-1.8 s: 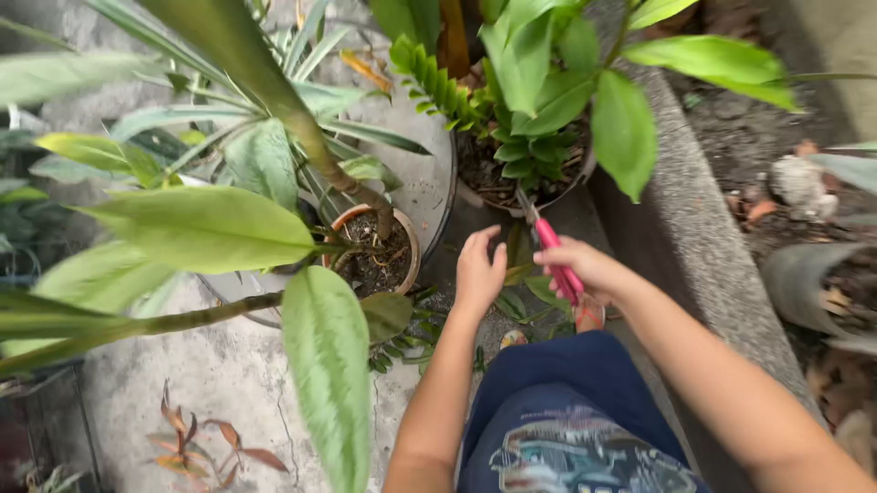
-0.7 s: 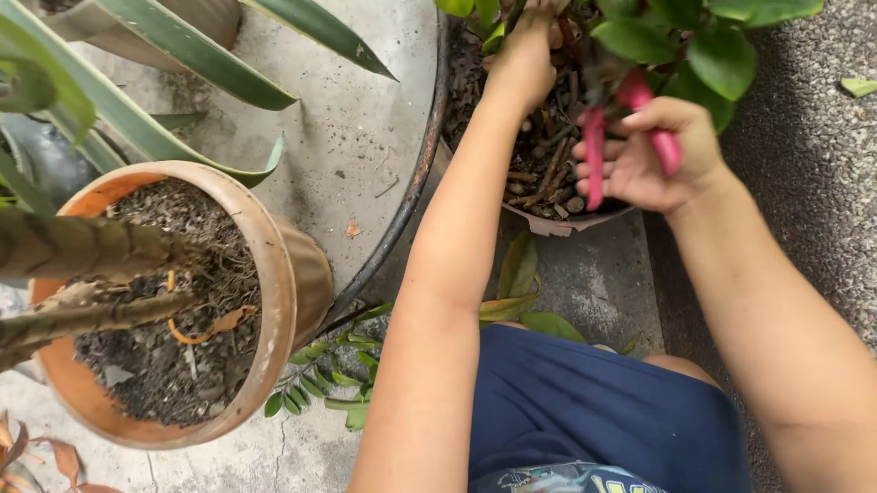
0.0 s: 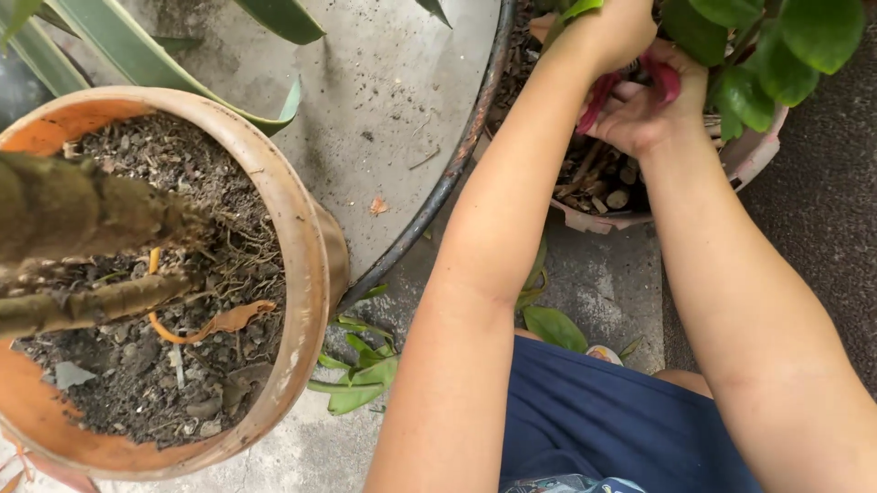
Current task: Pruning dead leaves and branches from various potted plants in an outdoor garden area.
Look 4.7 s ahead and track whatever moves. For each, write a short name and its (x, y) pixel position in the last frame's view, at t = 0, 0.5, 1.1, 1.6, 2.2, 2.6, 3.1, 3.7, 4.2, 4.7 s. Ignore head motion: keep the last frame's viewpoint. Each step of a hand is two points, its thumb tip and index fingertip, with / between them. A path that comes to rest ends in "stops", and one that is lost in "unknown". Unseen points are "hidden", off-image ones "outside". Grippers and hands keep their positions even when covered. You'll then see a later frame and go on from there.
pink-handled pruning shears: (628, 79) (625, 80) (630, 85) (610, 168) (632, 246) (775, 401) hidden outside outside hidden
long reddish stalk with yellowing leaves: hidden hidden hidden hidden hidden (710, 241) (691, 428) hidden hidden outside
left hand: (642, 24)/(652, 14) (631, 28)/(627, 32) (632, 18)/(634, 13) outside outside (803, 68)/outside outside/(638, 492) outside unknown
right hand: (658, 39)/(604, 52) (628, 72)/(604, 76) (645, 63)/(605, 75) (625, 165)/(576, 175) (651, 261)/(598, 257) (821, 445)/(692, 403) unknown

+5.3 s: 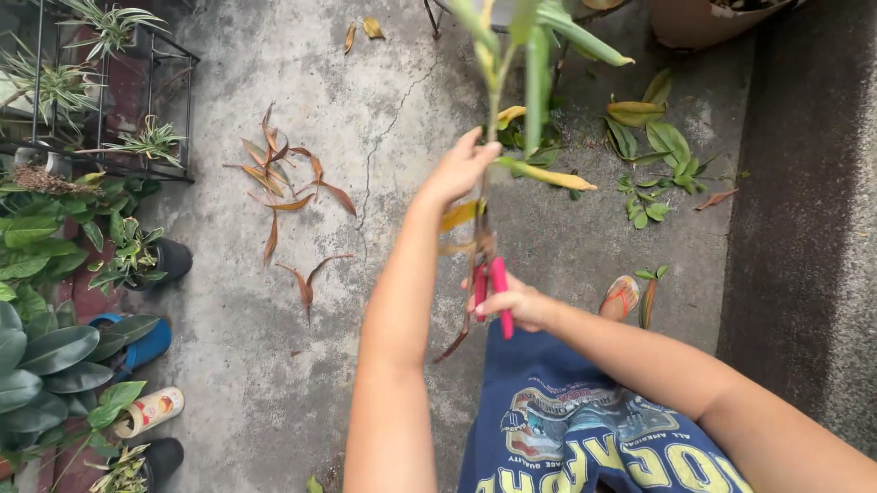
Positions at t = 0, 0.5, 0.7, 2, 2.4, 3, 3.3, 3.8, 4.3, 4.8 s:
pink-handled pruning shears: (489, 274) (560, 241) (569, 179) (572, 213) (583, 206) (564, 223) (568, 221) (560, 267) (563, 272) (568, 265)
long reddish stalk with yellowing leaves: (485, 199) (392, 186) (408, 222) (418, 271) (418, 266) (412, 271) (405, 270) (412, 264) stops
left hand: (493, 147)/(478, 127) (390, 197)/(386, 176) (391, 234)/(396, 217) (408, 280)/(418, 261) (418, 276)/(426, 254) (426, 267)/(437, 247) (425, 264)/(439, 243) (434, 251)/(446, 229) (434, 251)/(447, 229) (442, 243)/(457, 219)
right hand: (480, 311)/(464, 281) (544, 277)/(537, 229) (545, 202)/(551, 183) (552, 236)/(559, 215) (571, 235)/(571, 216) (563, 261)/(560, 211) (567, 256)/(563, 228) (555, 283)/(551, 273) (561, 288)/(552, 268) (561, 272)/(566, 275)

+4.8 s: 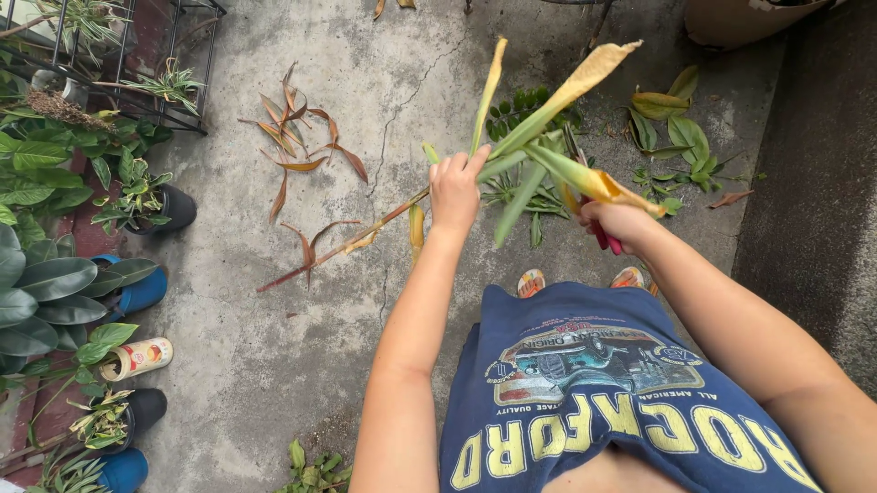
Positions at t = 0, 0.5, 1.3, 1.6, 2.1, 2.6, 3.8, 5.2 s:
pink-handled pruning shears: (589, 212) (558, 211) (568, 193) (599, 176) (617, 185) (610, 195) (639, 179) (617, 184)
long reddish stalk with yellowing leaves: (432, 189) (446, 194) (459, 197) (538, 176) (486, 169) (443, 181) (522, 156) (509, 153)
left hand: (468, 172)/(487, 146) (484, 154)/(485, 117) (513, 158)/(520, 115) (528, 213)/(516, 157) (492, 170)/(491, 165) (493, 164)/(495, 162) (455, 194)/(465, 175) (460, 168)/(459, 165)
right hand: (582, 218)/(585, 224) (558, 244)/(547, 211) (561, 225)/(561, 180) (583, 207)/(583, 177) (606, 216)/(604, 187) (604, 224)/(593, 196) (621, 214)/(622, 183) (607, 217)/(605, 180)

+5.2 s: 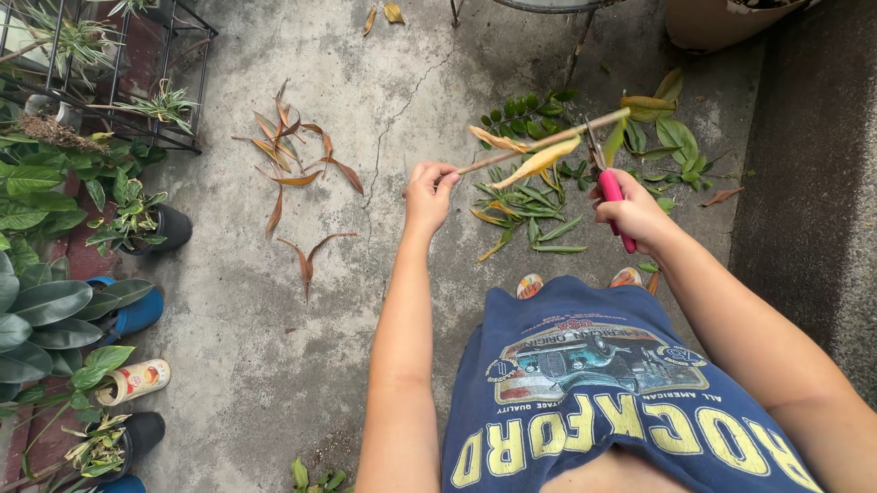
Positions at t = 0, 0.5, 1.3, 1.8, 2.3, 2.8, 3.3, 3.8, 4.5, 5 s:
pink-handled pruning shears: (607, 183) (606, 187) (570, 201) (583, 188) (664, 145) (570, 201) (565, 185) (650, 112) (711, 80) (616, 131)
long reddish stalk with yellowing leaves: (500, 157) (489, 153) (502, 167) (492, 164) (419, 179) (443, 167) (469, 165) (558, 65) (482, 51) (540, 58)
left hand: (453, 174)/(451, 172) (460, 173)/(457, 171) (496, 171)/(492, 168) (483, 174)/(483, 163) (428, 180)/(422, 178) (466, 159)/(469, 140) (518, 152)/(511, 147) (518, 90)/(515, 66) (481, 58)/(483, 40) (539, 72)/(552, 33)
right hand: (599, 216)/(595, 180) (601, 221)/(591, 190) (568, 231)/(560, 199) (583, 226)/(562, 194) (653, 179)/(645, 146) (579, 238)/(558, 199) (557, 221)/(552, 175) (626, 156)/(626, 104) (690, 149)/(687, 76) (597, 174)/(604, 107)

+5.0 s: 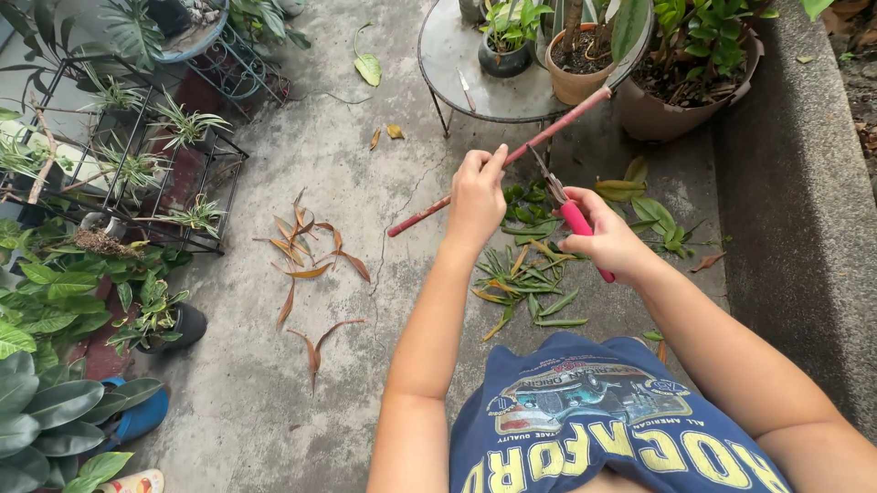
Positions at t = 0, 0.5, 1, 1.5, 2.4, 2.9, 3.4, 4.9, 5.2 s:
pink-handled pruning shears: (570, 212) (554, 237) (565, 233) (559, 252) (577, 248) (553, 267) (554, 269) (608, 267) (620, 264)
long reddish stalk with yellowing leaves: (500, 164) (505, 182) (532, 183) (534, 202) (482, 222) (513, 216) (522, 219) hidden hidden
left hand: (501, 174)/(506, 147) (500, 187)/(498, 180) (494, 209)/(492, 198) (490, 225)/(499, 215) (474, 231)/(480, 219) (494, 229)/(497, 206) (506, 233)/(509, 215) (535, 240)/(530, 221) (536, 232)/(530, 240)
right hand: (561, 247)/(559, 195) (547, 267)/(545, 221) (562, 265)/(555, 227) (551, 282)/(553, 238) (569, 271)/(567, 252) (551, 293)/(542, 257) (542, 288)/(543, 268) (613, 281)/(585, 265) (629, 272)/(600, 263)

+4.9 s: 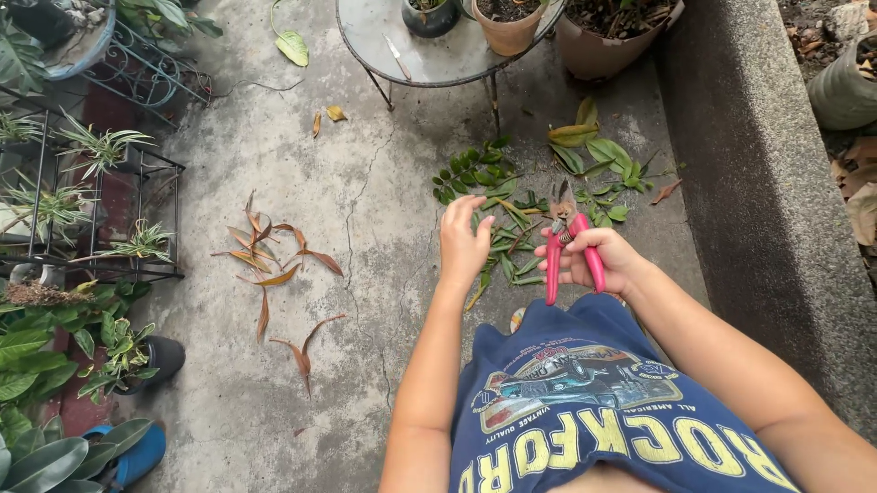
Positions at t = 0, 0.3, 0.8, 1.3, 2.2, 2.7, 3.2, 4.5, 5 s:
pink-handled pruning shears: (567, 233) (578, 225) (607, 198) (577, 151) (270, 130) (323, 51) (358, 13) outside outside
left hand: (489, 219)/(481, 200) (490, 210)/(485, 218) (513, 192)/(505, 199) (501, 170)/(495, 176) (260, 160)/(258, 158) (269, 61)/(270, 61) (293, 1)/(294, 0) outside outside
right hand: (573, 247)/(545, 234) (588, 235)/(559, 229) (609, 215)/(581, 209) (575, 172)/(561, 186) (291, 151)/(304, 149) (332, 76)/(354, 60) (363, 52)/(377, 26) outside outside

